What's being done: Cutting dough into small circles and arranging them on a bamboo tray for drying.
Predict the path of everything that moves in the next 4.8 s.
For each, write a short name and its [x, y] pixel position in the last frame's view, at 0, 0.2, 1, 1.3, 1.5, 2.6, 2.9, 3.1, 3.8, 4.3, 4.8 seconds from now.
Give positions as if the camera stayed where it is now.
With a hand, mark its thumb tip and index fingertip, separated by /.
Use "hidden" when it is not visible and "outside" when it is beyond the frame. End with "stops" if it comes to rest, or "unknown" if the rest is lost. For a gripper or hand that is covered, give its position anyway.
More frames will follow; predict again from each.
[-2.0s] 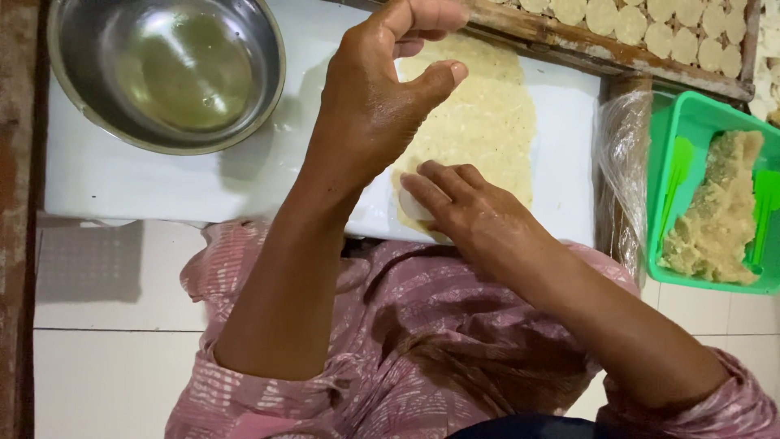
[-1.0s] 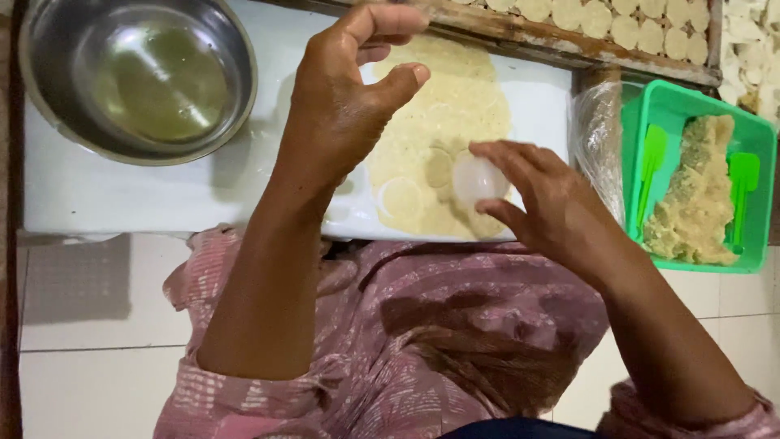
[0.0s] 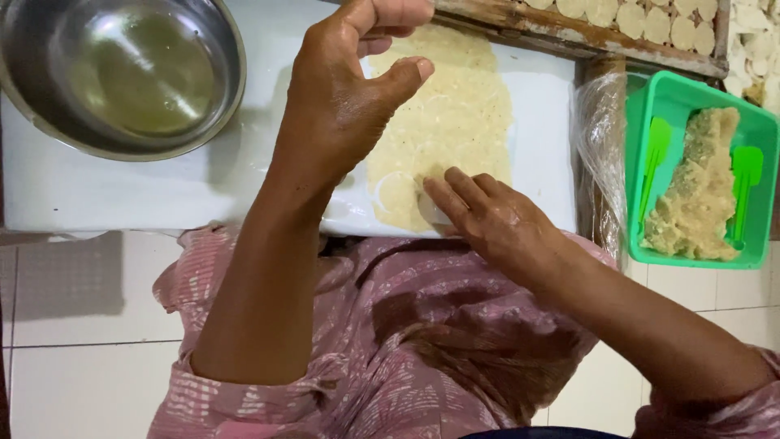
translucent plastic cup cutter: [436, 205] [435, 202] [447, 198] [521, 177] [506, 195] [472, 203] [473, 206] [472, 205] [475, 204] [476, 208] [520, 173]
left hand: [428, 70]/[426, 18] [428, 72]/[428, 19] [429, 80]/[435, 27] [432, 80]/[440, 31] [432, 80]/[440, 32] [418, 83]/[421, 28] [420, 88]/[426, 38] [424, 89]/[427, 39] [423, 94]/[428, 41] [422, 102]/[427, 53] [422, 94]/[426, 48]
right hand: [458, 226]/[432, 179] [435, 232]/[446, 174] [443, 216]/[453, 173] [521, 205]/[523, 151] [512, 219]/[502, 162] [487, 228]/[477, 175] [485, 232]/[471, 182] [475, 231]/[483, 176] [478, 234]/[475, 183] [491, 240]/[471, 182] [524, 191]/[518, 150]

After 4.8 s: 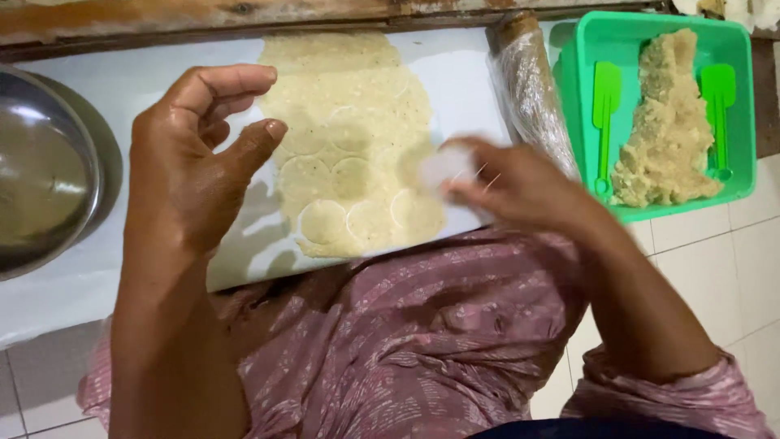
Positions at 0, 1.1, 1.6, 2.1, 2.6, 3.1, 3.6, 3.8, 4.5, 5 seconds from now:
translucent plastic cup cutter: [447, 169] [436, 195] [407, 214] [405, 219] [403, 217] [395, 218] [392, 212] [412, 202] [373, 224] [351, 229]
left hand: [282, 135]/[270, 87] [260, 137]/[250, 122] [270, 145]/[259, 126] [262, 149]/[250, 132] [259, 146]/[247, 128] [251, 148]/[238, 131] [260, 147]/[242, 128] [257, 147]/[249, 129] [244, 141]/[234, 122] [241, 136]/[227, 118]
right hand: [452, 190]/[443, 145] [452, 208]/[422, 163] [437, 242]/[393, 193] [439, 237]/[396, 183] [446, 252]/[384, 202] [416, 246]/[389, 188] [392, 234]/[394, 181] [409, 222]/[408, 177] [393, 236]/[352, 204] [392, 247]/[327, 215]

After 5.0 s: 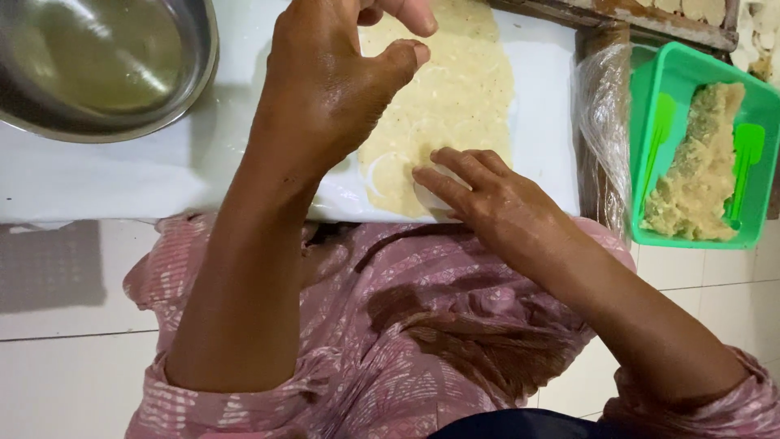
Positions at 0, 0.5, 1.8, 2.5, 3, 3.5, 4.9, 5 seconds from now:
dough trimmings: hidden hidden hidden hidden hidden [377, 136] [357, 167] [360, 175]
left hand: [417, 56]/[417, 32] [421, 39]/[404, 27] [342, 95]/[358, 65] [341, 115]/[335, 112] [340, 107]/[343, 88] [359, 147]/[362, 134] [362, 174]/[348, 149] [366, 182]/[357, 158]
right hand: [470, 218]/[419, 170] [433, 226]/[440, 160] [569, 105]/[576, 59] [570, 100]/[572, 56] [561, 102]/[565, 57] [563, 100]/[562, 58] [552, 111]/[553, 68] [554, 111]/[555, 67]

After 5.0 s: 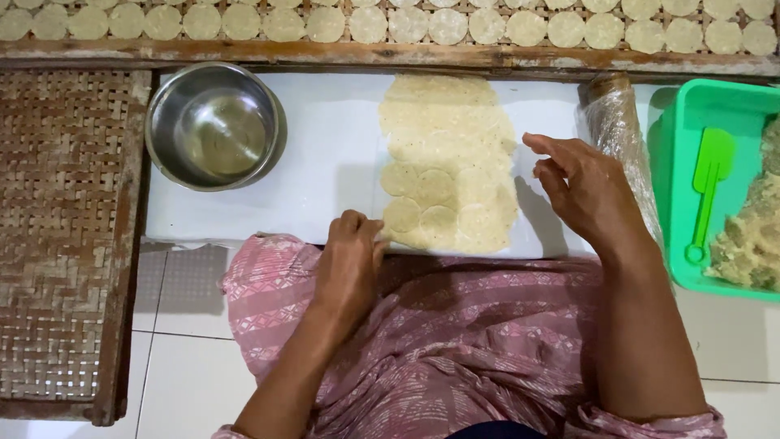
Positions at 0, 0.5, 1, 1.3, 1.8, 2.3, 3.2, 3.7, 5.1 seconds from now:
dough trimmings: [383, 237] [393, 242] [398, 240] [401, 239] [439, 244] [480, 249] [508, 240] [565, 245] [552, 198]
left hand: [386, 242]/[382, 224] [396, 251]/[392, 240] [386, 255]/[399, 238] [378, 248]/[397, 234] [381, 250]/[389, 216] [374, 200]/[379, 174] [394, 165]/[403, 141] [396, 165]/[405, 141] [400, 162]/[409, 139]
right hand: [542, 173]/[530, 138] [491, 203]/[477, 171] [407, 250]/[395, 240] [417, 238]/[411, 235] [406, 245]/[405, 235] [497, 276]/[483, 265] [479, 252]/[493, 247] [599, 258]/[611, 238] [581, 193]/[573, 187]

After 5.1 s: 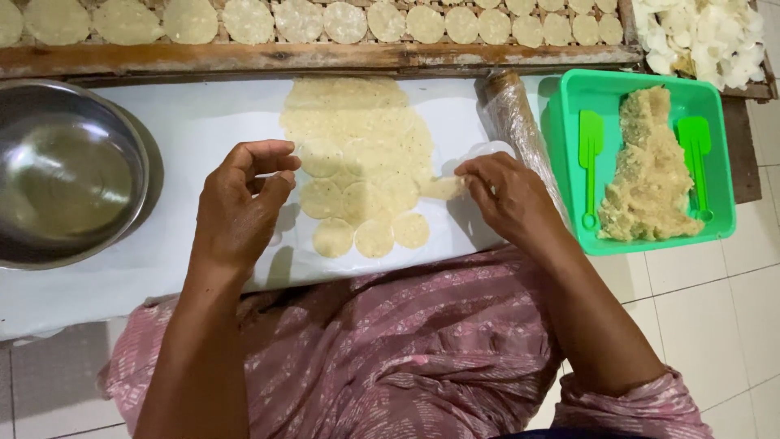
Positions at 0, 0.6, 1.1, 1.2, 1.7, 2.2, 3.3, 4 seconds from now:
dough trimmings: [444, 188] [449, 182] [436, 160] [435, 161] [423, 161] [424, 154] [451, 83] [436, 116]
left hand: [285, 177]/[290, 147] [263, 114]/[260, 81] [257, 103]/[253, 69] [260, 104]/[259, 74] [270, 114]/[268, 78] [271, 114]/[269, 79] [266, 121]/[264, 84] [242, 124]/[245, 83]
right hand: [468, 180]/[460, 175] [449, 191]/[448, 174] [453, 161]/[442, 155] [440, 164]/[439, 153] [424, 168]/[428, 157] [443, 167]/[440, 155] [468, 87]/[475, 67] [468, 118]/[440, 102]

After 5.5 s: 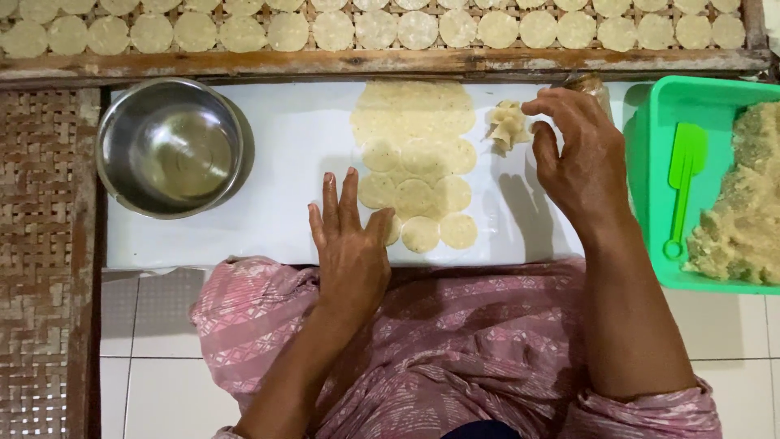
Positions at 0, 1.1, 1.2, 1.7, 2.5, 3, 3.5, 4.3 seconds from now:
left hand: [381, 231]/[386, 215] [392, 210]/[390, 205] [397, 215]/[390, 207] [382, 207]/[387, 198] [389, 199]/[394, 189] [397, 215]/[388, 200] [381, 199]/[379, 197] [394, 208]/[384, 196]
right hand: [544, 127]/[528, 114] [536, 128]/[518, 112] [535, 131]/[520, 116] [538, 135]/[521, 118] [536, 137]/[522, 117] stops

